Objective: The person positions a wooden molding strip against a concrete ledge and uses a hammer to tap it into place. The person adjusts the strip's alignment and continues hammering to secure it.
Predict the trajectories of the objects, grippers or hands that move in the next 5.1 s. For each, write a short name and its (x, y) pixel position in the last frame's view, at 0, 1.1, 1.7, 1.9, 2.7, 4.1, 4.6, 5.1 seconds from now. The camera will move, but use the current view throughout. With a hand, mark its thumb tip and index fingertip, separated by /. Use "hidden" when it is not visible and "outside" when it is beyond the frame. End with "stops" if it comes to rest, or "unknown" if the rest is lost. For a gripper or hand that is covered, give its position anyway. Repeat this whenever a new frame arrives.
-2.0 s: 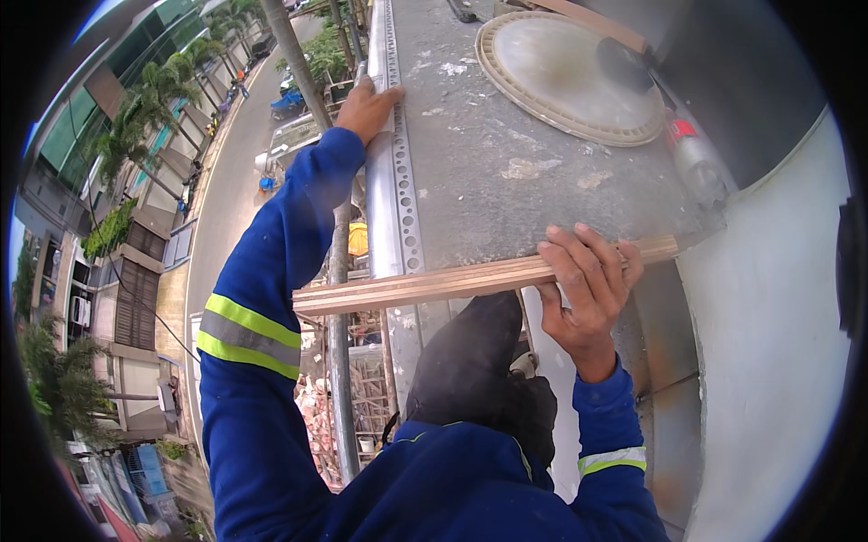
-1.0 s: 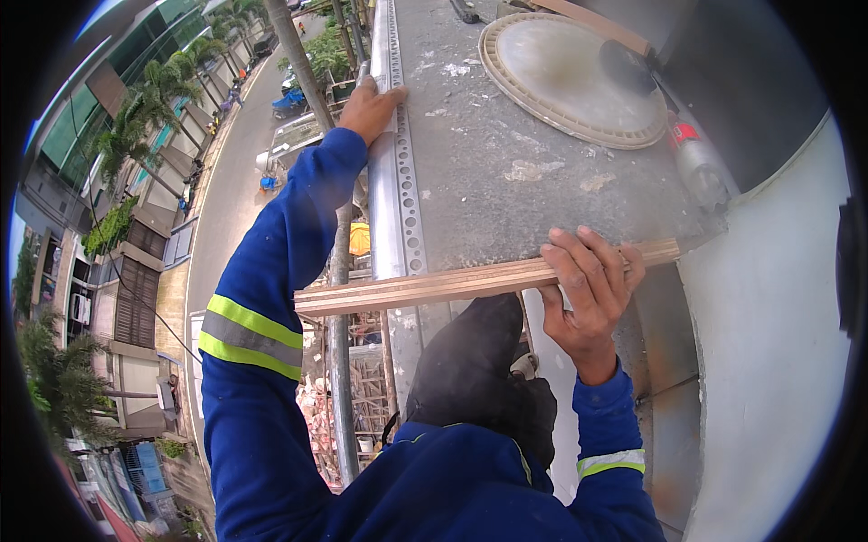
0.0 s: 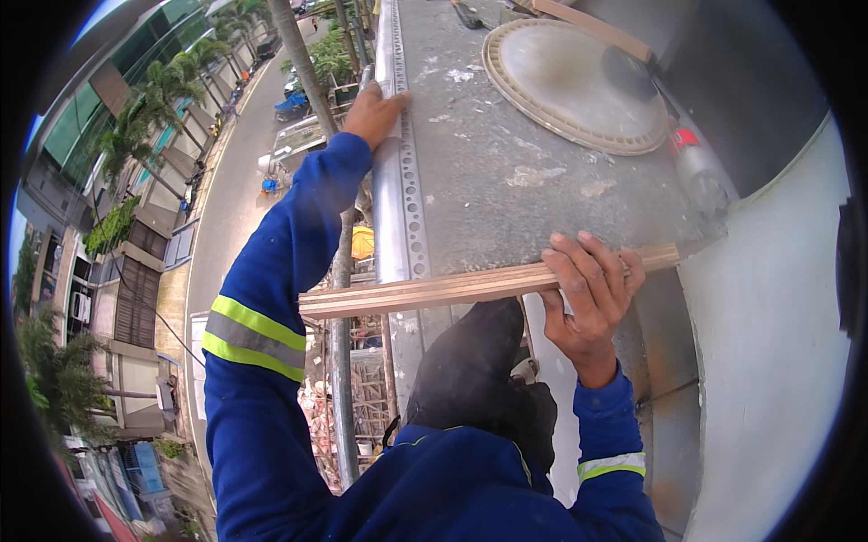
plywood strip: (490, 283) (490, 285) (490, 285) (491, 284) (495, 284) (507, 281) (492, 283) (490, 284)

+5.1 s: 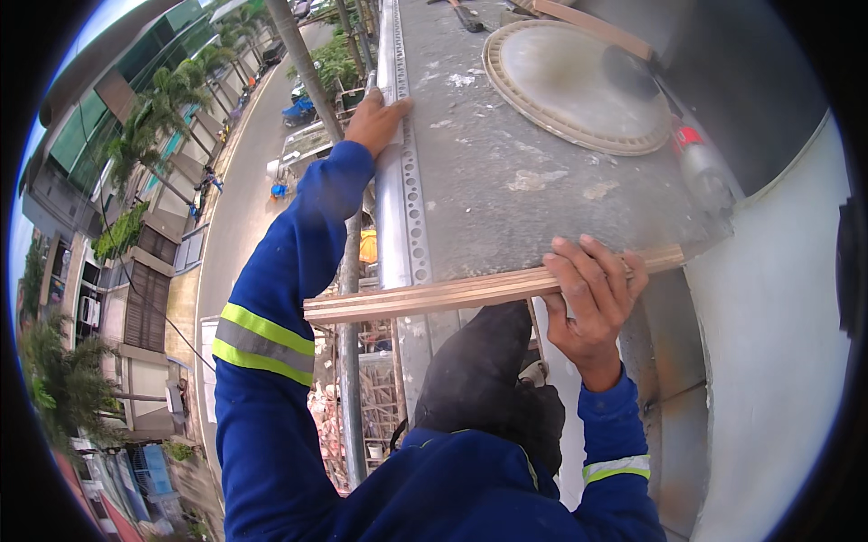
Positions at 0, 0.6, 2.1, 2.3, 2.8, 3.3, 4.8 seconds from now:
perforated metal edge trim: (399, 160) (412, 156) stops

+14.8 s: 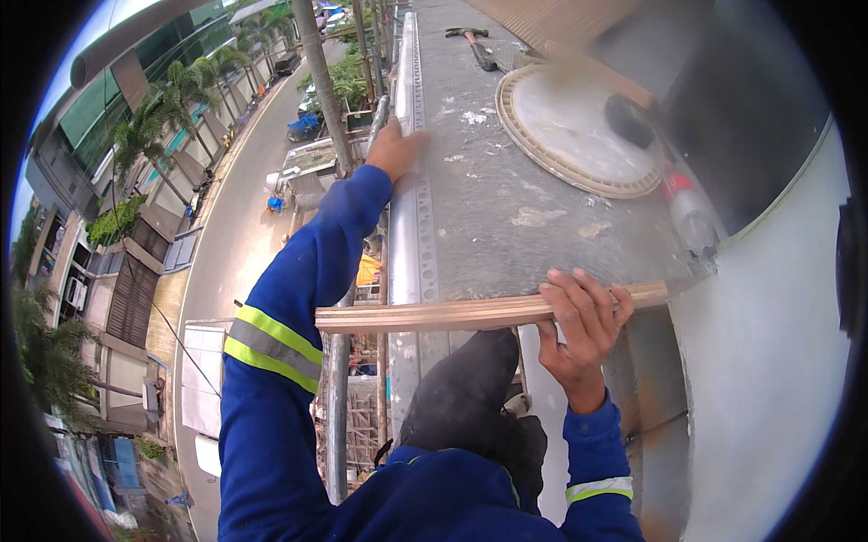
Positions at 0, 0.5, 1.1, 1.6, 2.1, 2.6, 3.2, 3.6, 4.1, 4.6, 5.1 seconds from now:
plywood strip: (492, 313) (492, 312) (490, 312) (505, 332) (511, 339) (493, 328) (489, 316) stops
perforated metal edge trim: (411, 178) (407, 181) (427, 178) (458, 192) (460, 195) (442, 191) (425, 184) stops
left hand: (428, 133)/(398, 124) (429, 133)/(395, 121) (433, 131)/(404, 122) (445, 134)/(407, 127) (445, 138)/(404, 128) (441, 134)/(405, 126) (431, 133)/(406, 126) stops
right hand: (543, 311)/(542, 290) (539, 309)/(540, 290) (543, 306)/(549, 288) (565, 318)/(576, 296) (568, 323)/(580, 299) (558, 317)/(565, 298) (550, 308)/(549, 294) stops

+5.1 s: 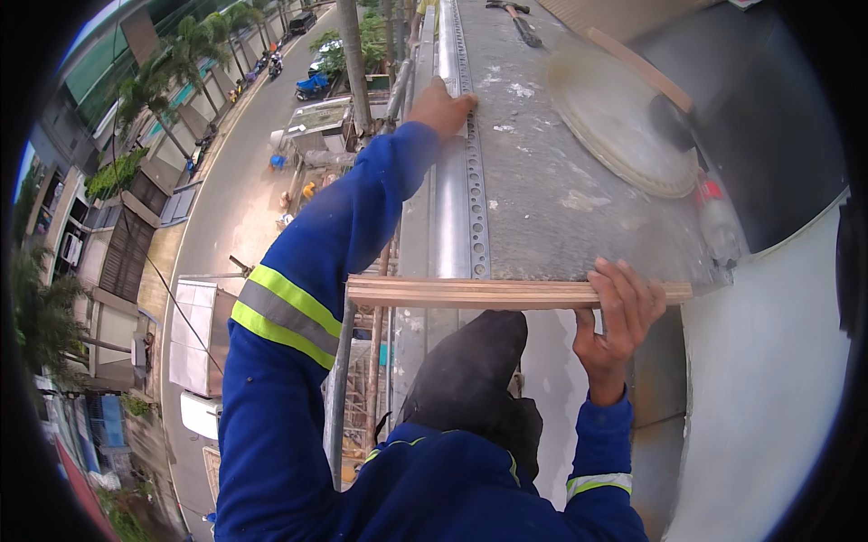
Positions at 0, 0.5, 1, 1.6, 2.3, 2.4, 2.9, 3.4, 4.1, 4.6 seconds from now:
plywood strip: (519, 294) (520, 297) (519, 295) (521, 295) (527, 293) (530, 294) (545, 299) (546, 304) (517, 303) (518, 295)
perforated metal edge trim: (458, 148) (470, 148) (464, 150) (455, 148) (431, 143) (426, 143) (414, 145) (413, 150) (443, 154) (455, 149)
right hand: (579, 295)/(587, 277) (581, 297)/(593, 278) (581, 295)/(591, 278) (581, 295)/(588, 275) (574, 296)/(579, 275) (574, 296)/(580, 276) (581, 293)/(569, 283) (580, 299)/(569, 288) (576, 302)/(589, 281) (577, 297)/(587, 278)

